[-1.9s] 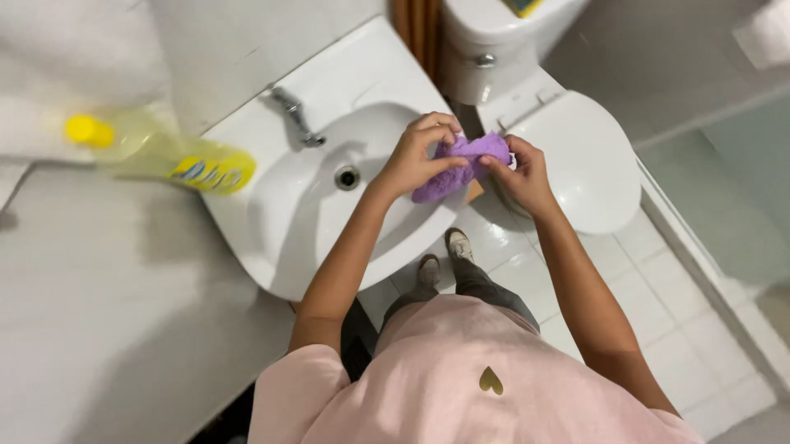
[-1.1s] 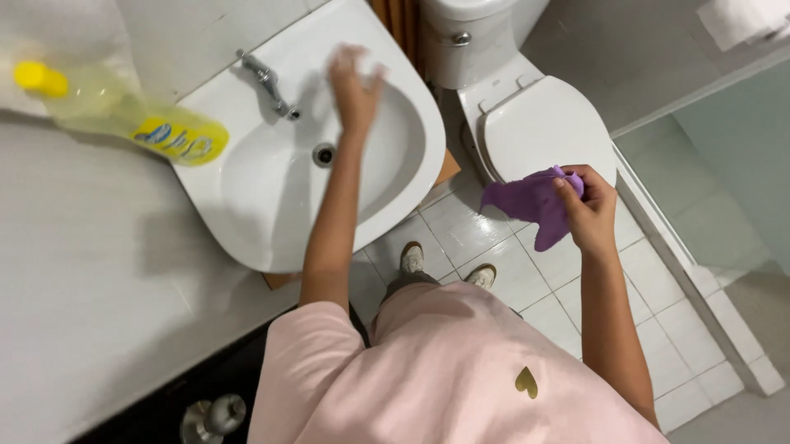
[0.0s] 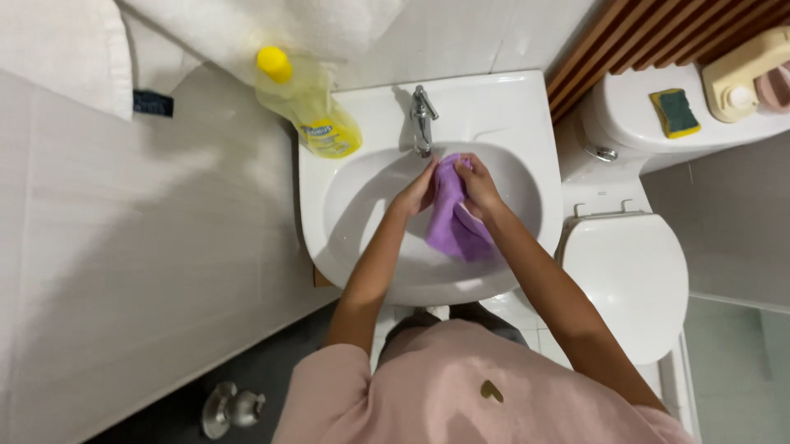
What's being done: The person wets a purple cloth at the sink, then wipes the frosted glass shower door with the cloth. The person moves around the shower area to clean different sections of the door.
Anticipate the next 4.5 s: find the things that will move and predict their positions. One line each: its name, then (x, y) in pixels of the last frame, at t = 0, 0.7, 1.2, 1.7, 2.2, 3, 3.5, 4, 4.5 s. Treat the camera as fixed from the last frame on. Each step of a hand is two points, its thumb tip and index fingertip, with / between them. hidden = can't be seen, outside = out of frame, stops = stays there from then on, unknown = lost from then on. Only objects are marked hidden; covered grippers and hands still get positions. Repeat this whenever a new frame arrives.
purple cloth: (454, 215) (426, 197) (428, 204) (451, 185) (427, 221) (416, 221) (422, 217) (430, 208) (439, 198)
left hand: (440, 150)/(454, 168) (446, 156)/(435, 156) (439, 159)/(433, 162) (454, 189)/(454, 173) (414, 178)/(412, 181) (446, 177)/(448, 198) (449, 208)/(425, 225) (435, 200)/(426, 209) (445, 173)/(440, 175)
right hand: (455, 160)/(451, 156) (438, 113)/(434, 102) (445, 112)/(440, 103) (470, 177)/(461, 195) (451, 189)/(427, 204) (397, 215)/(400, 201) (371, 237)/(386, 241) (387, 221)/(395, 227) (484, 220)/(490, 208)

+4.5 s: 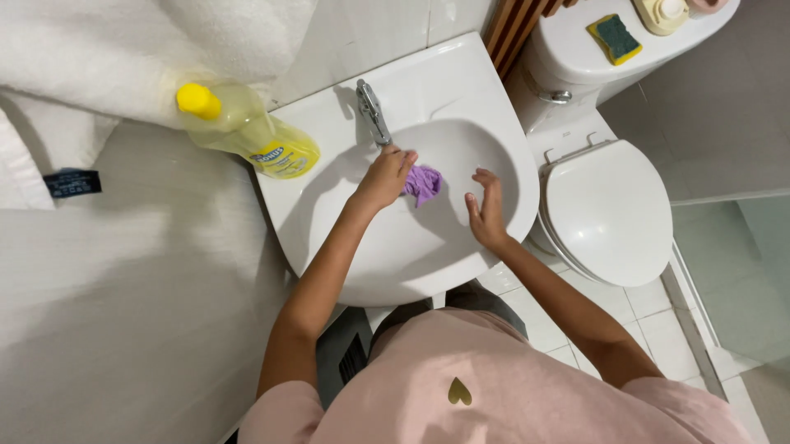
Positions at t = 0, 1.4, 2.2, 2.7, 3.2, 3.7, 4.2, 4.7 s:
purple cloth: (421, 184) (568, 255) outside outside outside outside outside outside
left hand: (419, 157)/(414, 160) (576, 265)/(604, 207) outside outside outside outside outside outside
right hand: (471, 192)/(473, 179) (599, 235)/(597, 239) outside outside outside outside outside outside

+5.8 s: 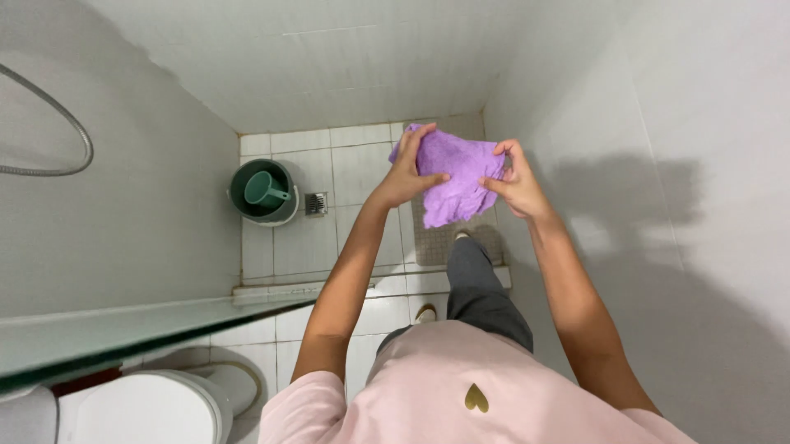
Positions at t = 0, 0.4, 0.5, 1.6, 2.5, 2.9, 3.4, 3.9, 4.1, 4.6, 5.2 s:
purple cloth: (454, 174) (424, 115) (417, 110) (330, 109) (295, 121) (316, 169) (294, 177) (263, 169) (245, 171) (261, 160) (256, 143)
left hand: (448, 181)/(435, 127) (418, 123)/(377, 100) (416, 125)/(390, 100) (328, 111)/(303, 113) (286, 145)/(284, 126) (315, 184)/(291, 179) (315, 205)/(298, 190) (275, 178)/(256, 190) (270, 173)/(243, 194) (254, 164)/(221, 190) (254, 151)/(218, 155)
right hand: (477, 183)/(494, 153) (447, 103)/(449, 93) (435, 100)/(436, 91) (351, 103)/(337, 90) (288, 90)/(286, 95) (298, 151)/(294, 156) (307, 157)/(277, 157) (236, 149)/(229, 152) (225, 152)/(217, 151) (239, 152)/(242, 157) (245, 160)/(223, 159)

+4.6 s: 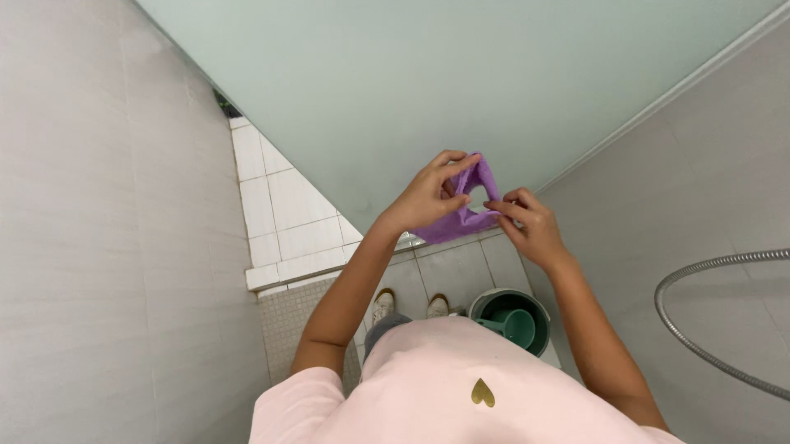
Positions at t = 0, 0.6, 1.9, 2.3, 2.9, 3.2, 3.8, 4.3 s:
purple cloth: (467, 210) (476, 221) (439, 213) (434, 213) (432, 202) (429, 209) (466, 190) (495, 253)
left hand: (468, 199)/(479, 156) (470, 207)/(495, 183) (437, 195)/(453, 187) (434, 195)/(446, 171) (426, 186)/(433, 163) (404, 190)/(408, 189) (418, 199)/(416, 181) (462, 232)/(447, 180)
right hand: (498, 214)/(488, 206) (484, 204)/(498, 190) (459, 206)/(453, 194) (422, 234)/(449, 196) (430, 219)/(438, 217) (459, 205)/(466, 202) (509, 175)/(517, 169) (517, 229)/(535, 177)

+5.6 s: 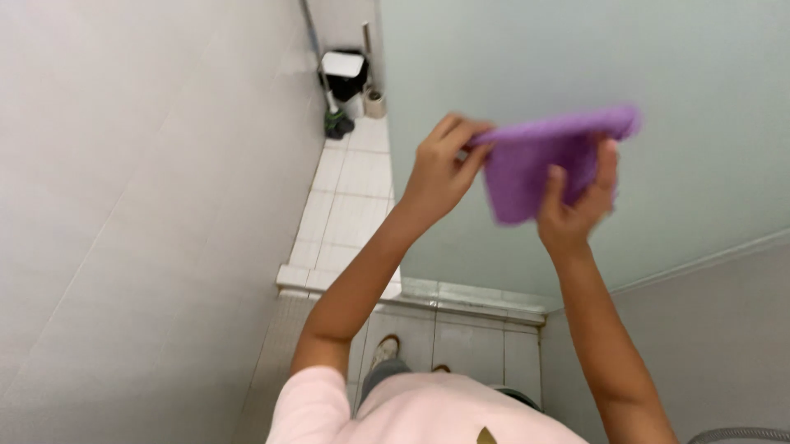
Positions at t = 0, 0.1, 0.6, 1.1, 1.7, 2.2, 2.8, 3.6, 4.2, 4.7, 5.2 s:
purple cloth: (549, 160) (565, 113) (555, 57) (549, 72) (541, 94) (705, 55) (765, 89) (616, 77) (546, 41) outside (438, 150)
left hand: (492, 143)/(497, 128) (489, 116)/(496, 96) (359, 82)/(359, 56) (359, 104)/(363, 85) (415, 146)/(397, 96) (453, 133)/(458, 96) (447, 133)/(444, 96) (443, 136)/(439, 101) (425, 165)/(410, 111) (398, 176)/(387, 117) (391, 172)/(379, 109)
right hand: (556, 170)/(610, 148) (503, 142)/(536, 110) (475, 80)/(518, 21) unknown

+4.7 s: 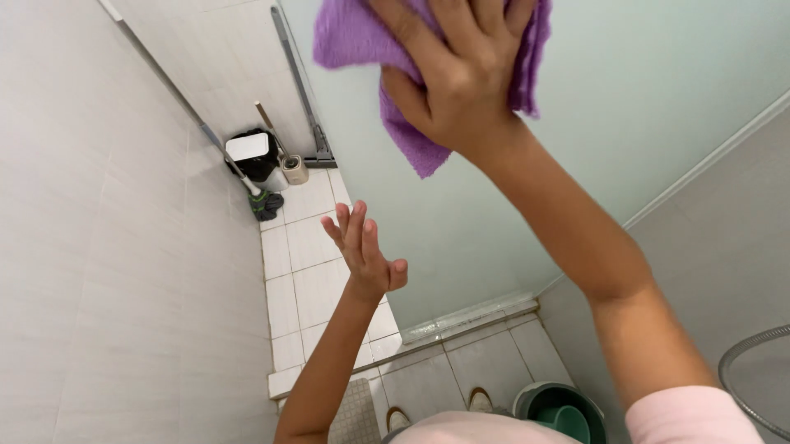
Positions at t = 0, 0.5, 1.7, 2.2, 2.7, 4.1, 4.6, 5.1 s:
purple cloth: (430, 55) (422, 219) (562, 83) (651, 107) (476, 200) (690, 131) (480, 214) (631, 180)
left hand: (406, 268)/(374, 218) (401, 270)/(366, 216) (394, 264)/(355, 234) (390, 269)/(360, 237) (467, 235)/(454, 197) (482, 235)/(479, 204) (459, 240)/(446, 200) (508, 222)/(514, 200)
right hand: (379, 74)/(363, 18) (406, 237)/(385, 232) (523, 110)/(564, 92) (642, 110)/(683, 88) (454, 225)/(447, 207) (710, 107)/(744, 106) (467, 229)/(461, 228) (640, 162)/(679, 151)

